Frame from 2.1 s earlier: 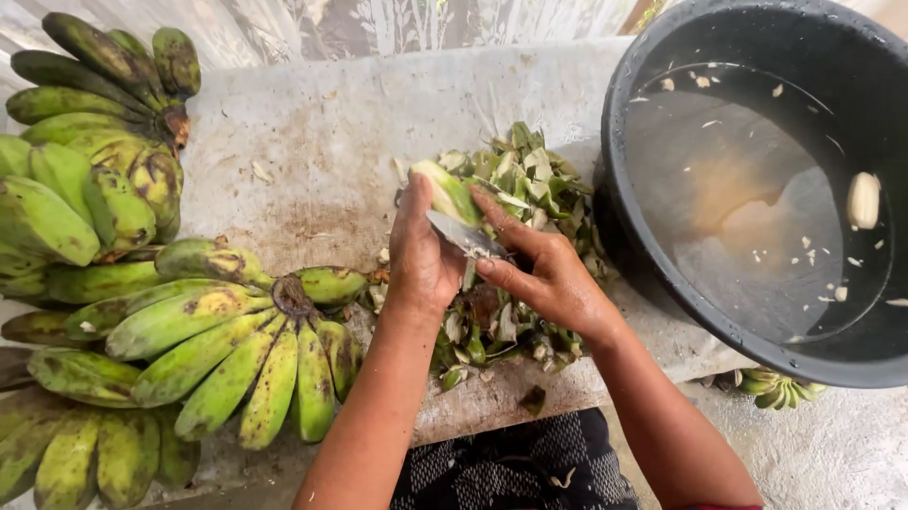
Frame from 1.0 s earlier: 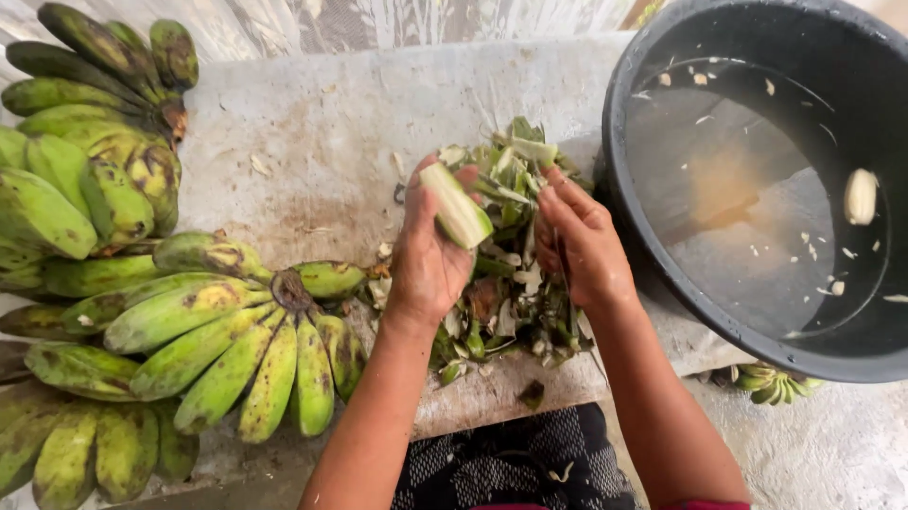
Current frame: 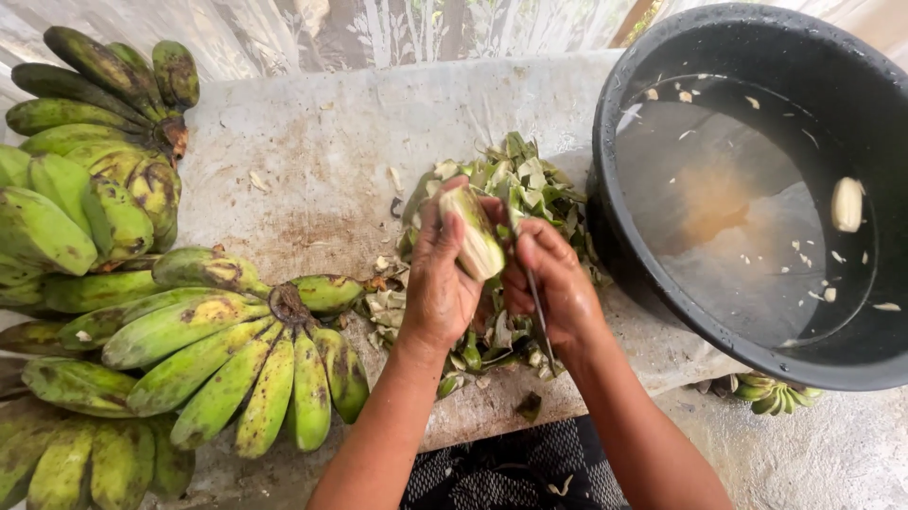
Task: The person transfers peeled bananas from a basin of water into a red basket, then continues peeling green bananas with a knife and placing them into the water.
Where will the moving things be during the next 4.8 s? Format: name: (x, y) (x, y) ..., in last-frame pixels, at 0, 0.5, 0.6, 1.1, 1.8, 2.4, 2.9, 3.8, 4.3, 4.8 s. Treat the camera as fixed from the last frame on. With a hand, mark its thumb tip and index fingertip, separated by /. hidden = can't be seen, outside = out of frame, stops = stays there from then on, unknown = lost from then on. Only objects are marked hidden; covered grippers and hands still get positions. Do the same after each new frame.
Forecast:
green banana with pale flesh: (472, 232) (454, 218) (454, 220) (447, 230) (472, 239) (462, 237) (453, 230) (460, 235) (445, 233) (451, 237)
metal knife: (532, 286) (505, 275) (505, 271) (496, 303) (528, 272) (516, 284) (503, 297) (516, 287) (501, 267) (498, 288)
left hand: (447, 210)/(463, 175) (415, 207)/(444, 169) (417, 208)/(446, 172) (423, 226)/(439, 187) (444, 219)/(471, 189) (437, 214)/(465, 189) (417, 209)/(440, 180) (432, 218)/(442, 184) (413, 199)/(440, 178) (421, 203)/(449, 176)
right hand: (518, 245)/(502, 231) (487, 285)/(484, 230) (487, 282)/(483, 237) (487, 272)/(478, 243) (522, 250)/(498, 207) (510, 255)/(494, 216) (487, 303)/(492, 226) (516, 249)/(506, 231) (499, 264)/(512, 201) (485, 304)/(479, 239)

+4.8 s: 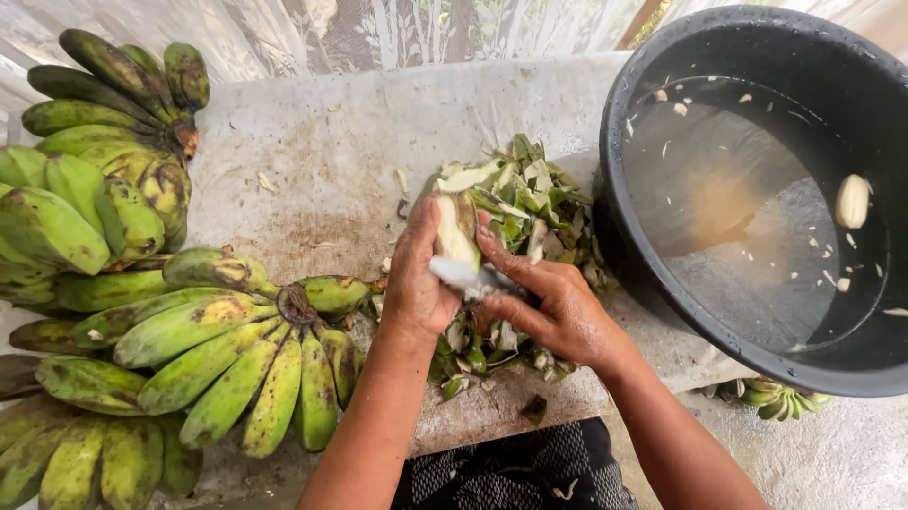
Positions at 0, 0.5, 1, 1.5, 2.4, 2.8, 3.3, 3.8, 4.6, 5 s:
green banana with pale flesh: (455, 238) (463, 251) (467, 255) (487, 226) (454, 209) (460, 211) (468, 225) (462, 233) (473, 235) (470, 228)
metal knife: (502, 289) (515, 266) (515, 276) (529, 276) (559, 277) (503, 275) (520, 292) (525, 259) (514, 289) (523, 279)
left hand: (425, 204)/(453, 178) (435, 216)/(458, 198) (440, 216)/(468, 199) (492, 234)/(483, 200) (407, 193)/(434, 164) (417, 192)/(441, 165) (431, 211)/(443, 178) (426, 206)/(447, 184) (452, 220)/(462, 189) (448, 219)/(450, 187)
right hand: (488, 305)/(483, 240) (496, 277)/(488, 224) (523, 272)/(521, 206) (524, 243)/(497, 226) (539, 234)/(539, 211) (494, 283)/(497, 279) (529, 250)/(497, 236) (507, 262)/(525, 197) (508, 259)/(488, 225) (527, 240)/(498, 233)

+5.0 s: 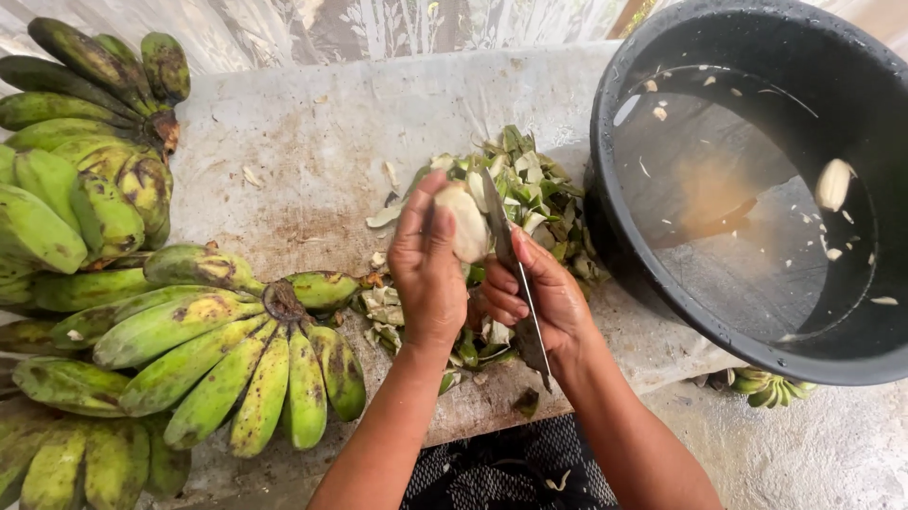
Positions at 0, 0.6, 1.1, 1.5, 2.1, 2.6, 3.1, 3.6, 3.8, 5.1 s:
green banana with pale flesh: (463, 224) (407, 212) (439, 219) (442, 223) (542, 210) (502, 206) (492, 206) (503, 233) (492, 231) (455, 256)
metal knife: (516, 275) (561, 262) (496, 267) (512, 281) (578, 254) (553, 236) (542, 240) (552, 268) (541, 269) (512, 304)
red plastic basket: hidden hidden hidden hidden hidden hidden (196, 295) (394, 70) (400, 80) (400, 80)
left hand: (441, 216)/(442, 183) (367, 199)/(365, 169) (421, 202)/(426, 168) (427, 215)/(419, 185) (354, 475)/(375, 413) (263, 449)/(257, 401) (210, 350)/(213, 282) (350, 101)/(300, 102) (364, 140)/(346, 153) (430, 245)/(439, 211)
right hand: (520, 236)/(491, 229) (564, 218)/(541, 183) (483, 278)/(475, 225) (529, 226)/(499, 204) (564, 223)/(542, 205) (528, 205)/(513, 187) (516, 208)/(500, 191) (531, 233)/(512, 219) (519, 235)/(506, 216) (493, 323)/(487, 267)

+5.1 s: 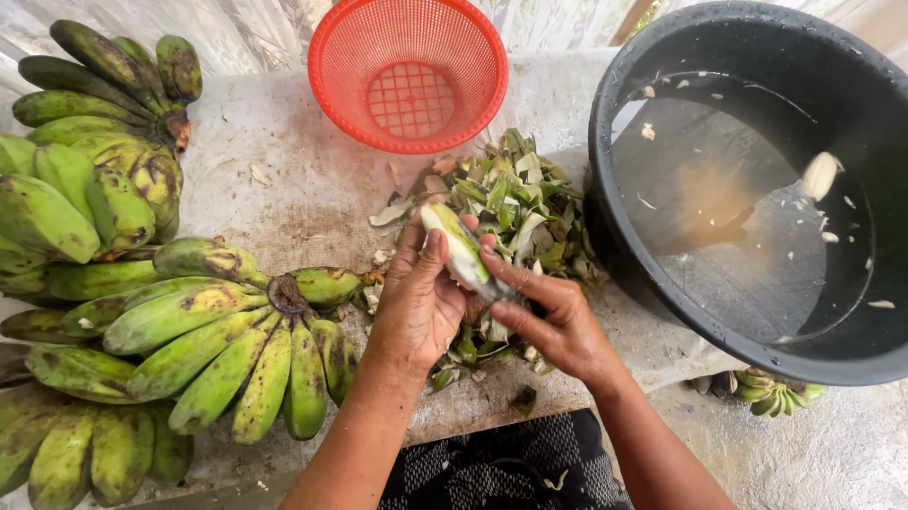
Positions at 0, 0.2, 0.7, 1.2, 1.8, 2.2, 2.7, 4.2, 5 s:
green banana with pale flesh: (457, 248) (456, 245) (465, 272) (443, 229) (450, 221) (445, 215) (456, 222) (428, 214) (432, 220)
metal knife: (512, 297) (510, 295) (552, 287) (493, 276) (491, 273) (491, 287) (538, 273) (486, 287) (489, 297)
left hand: (433, 236)/(442, 204) (436, 238)/(440, 198) (445, 254)/(460, 214) (417, 229)/(426, 186) (429, 224)/(431, 173) (446, 222)/(434, 174) (449, 227)/(451, 176) (401, 205)/(402, 161) (404, 223)/(403, 179)
right hand: (493, 316)/(489, 261) (498, 307)/(491, 261) (532, 241)/(532, 200) (472, 282)/(466, 229) (483, 275)/(479, 209) (472, 255)/(467, 205) (517, 246)/(481, 218) (462, 294)/(474, 215) (487, 251)/(471, 229)

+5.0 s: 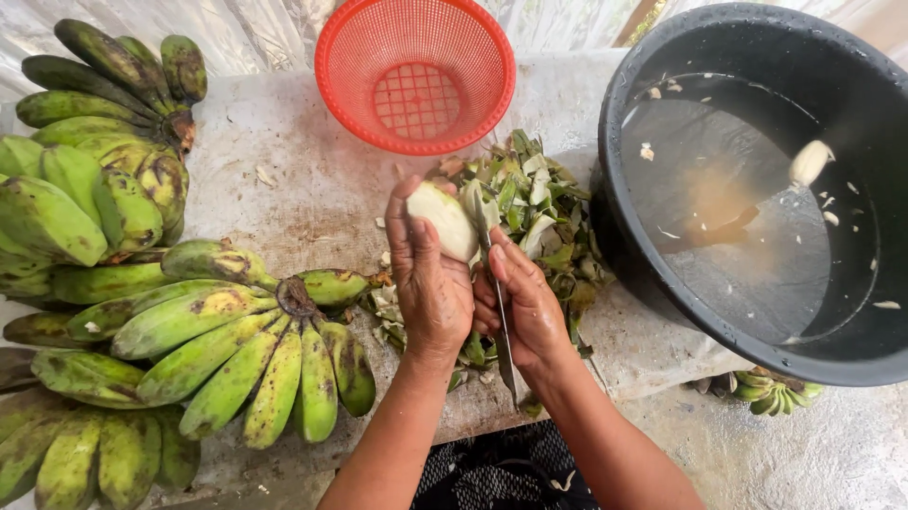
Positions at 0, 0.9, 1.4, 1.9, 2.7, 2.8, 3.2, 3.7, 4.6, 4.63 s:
green banana with pale flesh: (443, 221) (453, 220) (460, 259) (445, 245) (459, 227) (460, 224) (462, 224) (462, 220) stops
metal knife: (498, 297) (506, 283) (512, 264) (549, 294) (530, 228) (529, 225) (523, 241) (529, 217) (493, 273) (500, 262)
left hand: (414, 224)/(414, 180) (428, 202)/(441, 170) (448, 232)/(467, 206) (420, 224)/(444, 198) (445, 204)/(458, 175) (446, 200)/(458, 174) (449, 196)/(459, 175) (440, 188)/(461, 166) (436, 193)/(458, 163) (438, 195)/(458, 164)
right hand: (497, 252)/(479, 230) (479, 304)/(485, 220) (495, 276)/(485, 212) (525, 249)/(503, 209) (517, 211)/(518, 220) (513, 211)/(517, 218) (505, 228)/(506, 238) (516, 214)/(517, 220) (480, 265)/(481, 262) (486, 253)/(485, 252)

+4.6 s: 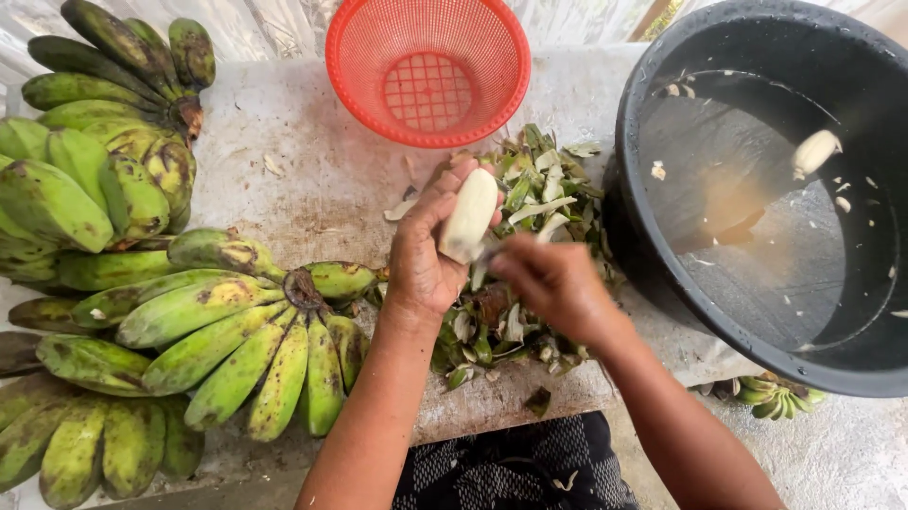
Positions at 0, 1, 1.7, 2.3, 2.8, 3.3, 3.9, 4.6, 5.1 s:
metal knife: (511, 262) (506, 281) (546, 218) (545, 224) (544, 219) (518, 261) (549, 218) (515, 255) (542, 214)
left hand: (449, 192)/(471, 160) (452, 193)/(473, 164) (445, 187)/(472, 169) (450, 192)/(473, 174) (443, 187)/(476, 175) (452, 196)/(474, 182) (460, 202)/(497, 186) (457, 197)/(487, 175) (454, 195)/(489, 175)
right hand: (497, 253)/(495, 251) (494, 264)/(497, 259) (524, 219)/(523, 226) (521, 229)/(520, 228) (520, 225)/(518, 226) (498, 271)/(501, 258) (533, 207)/(536, 221) (498, 251)/(495, 250) (522, 214)/(518, 215)

